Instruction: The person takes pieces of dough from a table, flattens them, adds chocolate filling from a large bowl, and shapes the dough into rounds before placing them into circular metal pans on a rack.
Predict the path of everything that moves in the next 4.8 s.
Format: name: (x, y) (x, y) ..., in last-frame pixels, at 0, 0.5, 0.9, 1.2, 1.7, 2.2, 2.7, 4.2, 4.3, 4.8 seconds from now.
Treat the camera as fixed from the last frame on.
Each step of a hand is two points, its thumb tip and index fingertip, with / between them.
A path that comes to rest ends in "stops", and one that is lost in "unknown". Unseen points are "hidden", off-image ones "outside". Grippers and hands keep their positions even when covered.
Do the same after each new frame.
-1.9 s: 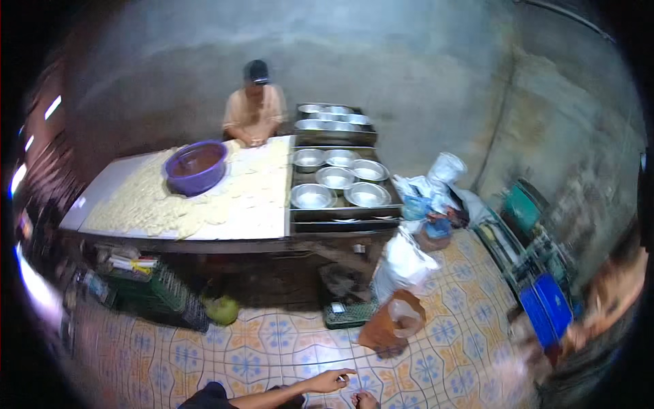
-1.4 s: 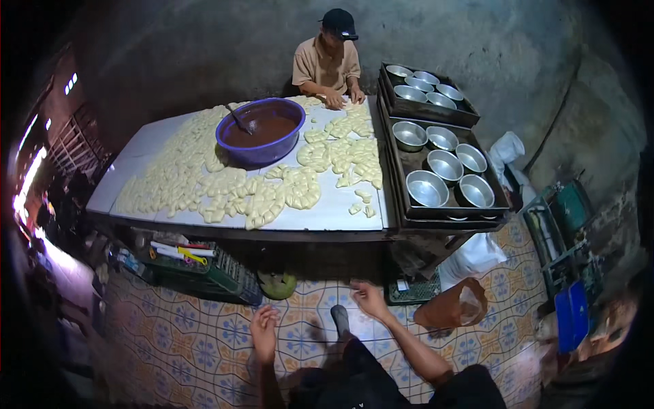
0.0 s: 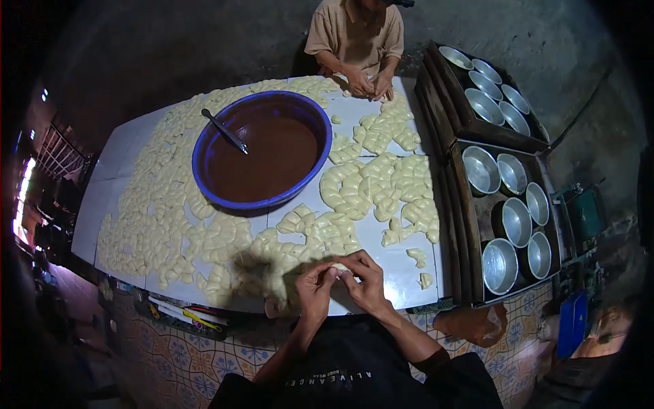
pale dough piece: (339, 268) (355, 269) (305, 183) (285, 186) (337, 251) (364, 269) (366, 285) (389, 269) stops
pale dough piece: (426, 280) (426, 280) (426, 280) (426, 280) (426, 280) (426, 280) (426, 280) (354, 259) (363, 236) (291, 186)
left hand: (334, 268)/(335, 259) (341, 260)/(346, 256) (270, 164)/(296, 170) (291, 161)/(289, 181) (309, 231)/(329, 236) (357, 271)/(358, 264) (365, 279)/(366, 271) (338, 250)/(352, 242) (313, 240)/(357, 225) (282, 163)/(289, 187)
right hand: (342, 268)/(339, 253) (339, 274)/(327, 254) (364, 249)/(347, 221) (354, 250)/(344, 230) (349, 253)/(343, 255) (367, 268)/(366, 259) (366, 279)/(366, 270) (343, 263)/(340, 233) (355, 260)/(350, 227) (354, 250)/(352, 229)

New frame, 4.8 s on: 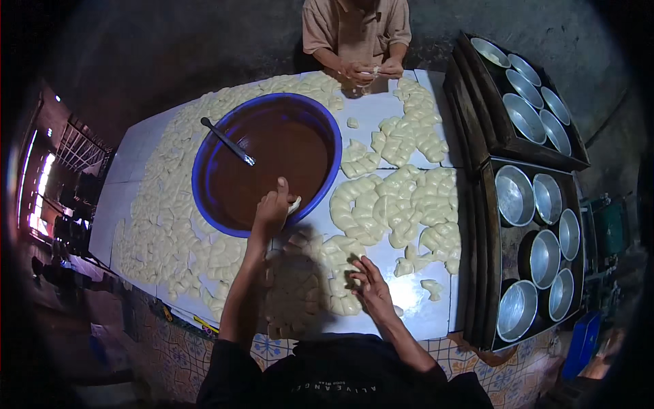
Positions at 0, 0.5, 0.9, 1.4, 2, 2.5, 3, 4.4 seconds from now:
pale dough piece: (294, 206) (354, 276) (368, 307) (387, 314) (399, 311) stops
pale dough piece: (432, 288) (432, 288) (432, 288) (432, 288) (432, 288) (393, 293) (450, 289) (295, 204)
left hand: (286, 178)/(296, 201) (349, 278)/(343, 261) (364, 300)/(365, 296) (370, 318)/(375, 303) (342, 295)/(345, 287) (378, 310)/(378, 283) (372, 294)/(374, 279) (290, 182)/(300, 205)
right hand: (363, 283)/(364, 255) (356, 290)/(362, 267) (363, 309)/(363, 296) (384, 316)/(383, 297) (421, 300)/(424, 279) (395, 294)/(399, 276) (453, 288)/(455, 278) (368, 275)/(366, 251)

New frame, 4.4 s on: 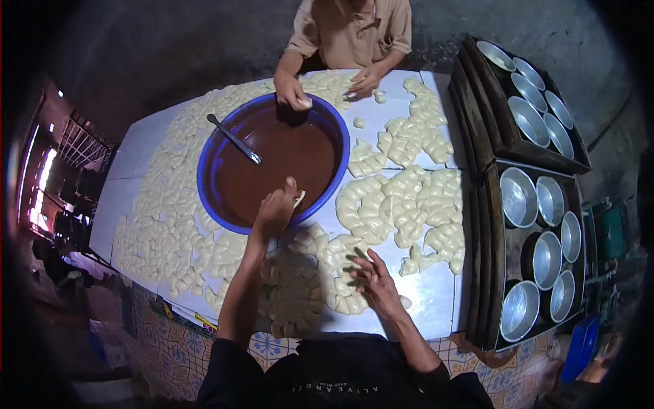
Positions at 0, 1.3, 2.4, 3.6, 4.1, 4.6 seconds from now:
pale dough piece: (298, 199) (370, 309) hidden hidden hidden hidden
pale dough piece: hidden hidden (367, 293) (303, 200) (361, 276) (375, 313)
left hand: (294, 178)/(302, 201) (374, 312)/(372, 301) (365, 295)/(366, 277) (288, 182)/(305, 202) (359, 285)/(361, 265) (371, 297)/(374, 301)
right hand: (372, 273)/(370, 248) (377, 313)/(377, 290) (370, 297)/(367, 283) (370, 280)/(377, 246) (369, 291)/(365, 272) (374, 313)/(375, 298)

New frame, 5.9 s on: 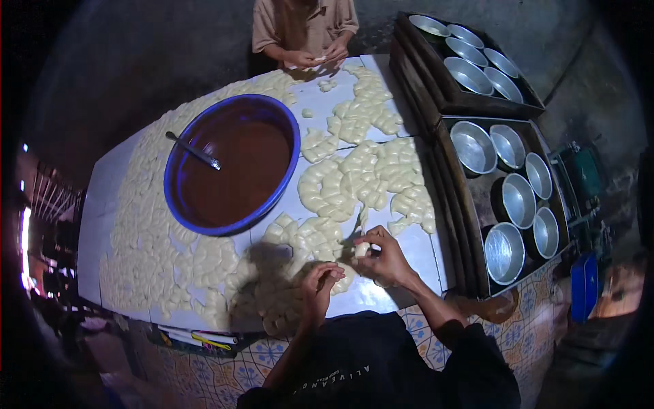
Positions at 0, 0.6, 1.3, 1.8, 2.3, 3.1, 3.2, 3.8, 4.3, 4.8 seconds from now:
pale dough piece: (362, 249) (441, 242) (340, 267) (349, 252) (261, 192) (342, 261) (344, 263) (363, 297) (393, 259) (396, 261)
pale dough piece: hidden hidden (417, 239) (417, 239) (417, 239) (417, 239) (417, 239) (417, 239) (417, 239) (396, 242)
left hand: (336, 269)/(336, 260) (336, 278)/(340, 288) (332, 266)/(337, 258) (297, 251)/(333, 241) (246, 166)/(266, 191) (338, 267)/(334, 253) (340, 265)/(340, 260) (355, 292)/(355, 268) (370, 268)/(371, 258) (348, 266)/(352, 257)
right hand: (359, 256)/(358, 241) (444, 235)/(433, 231) (344, 271)/(341, 257) (340, 271)/(332, 234) (340, 254)/(337, 223) (347, 256)/(344, 248) (346, 259)/(343, 249) (368, 290)/(356, 272) (406, 268)/(403, 252) (395, 247)/(396, 236)

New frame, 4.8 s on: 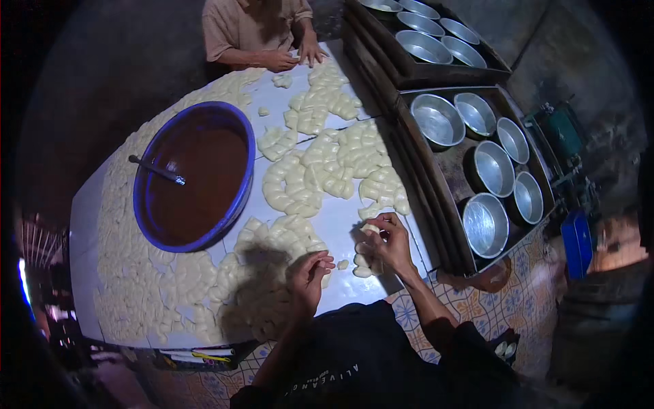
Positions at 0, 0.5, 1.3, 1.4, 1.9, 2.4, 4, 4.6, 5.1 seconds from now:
pale dough piece: (366, 248) (366, 248) (366, 248) (366, 248) (366, 248) (366, 248) (473, 235) hidden hidden
pale dough piece: (364, 259) (364, 259) (364, 259) (364, 259) hidden hidden (473, 235) hidden hidden
pale dough piece: (363, 271) (363, 271) (363, 271) (363, 271) hidden hidden (472, 235) hidden hidden
pale dough piece: (378, 265) (378, 265) (378, 265) (378, 265) hidden hidden (474, 239) hidden hidden
pale dough piece: (375, 247) (378, 250) (378, 250) (378, 250) (378, 250) (378, 250) (474, 239) hidden hidden
pale dough piece: (371, 229) (321, 266) (223, 202) (224, 203) (320, 252) (329, 273) (478, 238) hidden hidden
pale dough piece: hidden hidden hidden hidden hidden hidden (385, 212) (367, 214) (329, 272)
left hand: (325, 261)/(328, 250) (309, 258)/(316, 250) (212, 182)/(229, 197) (202, 196)/(231, 197) (293, 247)/(310, 241) (331, 269)/(331, 266) (327, 249)/(342, 234) (300, 257)/(309, 253) (326, 266)/(323, 249)
right hand: (371, 233)/(371, 222) (304, 267)/(294, 252) (376, 224)/(376, 222) (389, 216)/(392, 207) (332, 261)/(327, 249) (336, 272)/(327, 262) (467, 243)/(468, 222) (367, 221)/(374, 204) (331, 279)/(325, 253)

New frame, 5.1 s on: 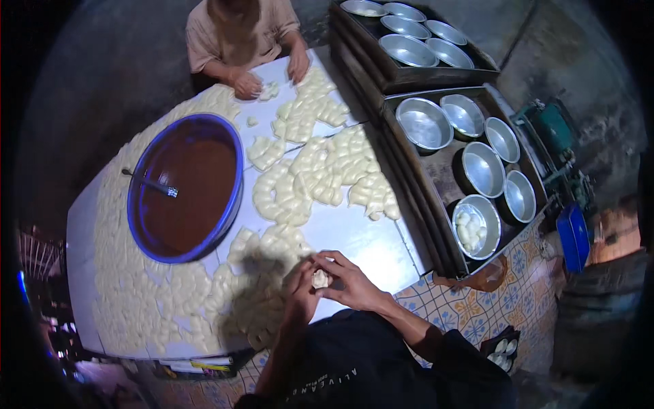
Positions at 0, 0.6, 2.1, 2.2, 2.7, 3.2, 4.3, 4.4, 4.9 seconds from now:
pale dough piece: (321, 279) (307, 271) (219, 213) (251, 231) (303, 262) (332, 277) (352, 264) stops
pale dough piece: hidden hidden hidden hidden hidden hidden (408, 271) (421, 270) (452, 256)
left hand: (318, 274)/(315, 257) (310, 270)/(308, 263) (206, 197)/(223, 213) (209, 203)/(245, 210) (306, 269)/(297, 250) (330, 278)/(321, 265) (319, 280)/(321, 276) (329, 280)/(329, 272) (316, 270)/(321, 272)
right hand: (323, 286)/(315, 261) (312, 264)/(306, 256) (302, 256)/(297, 234) (305, 252)/(297, 236) (316, 267)/(310, 256) (333, 272)/(329, 252) (404, 268)/(410, 263) (419, 269)/(425, 261) (457, 248)/(450, 242)

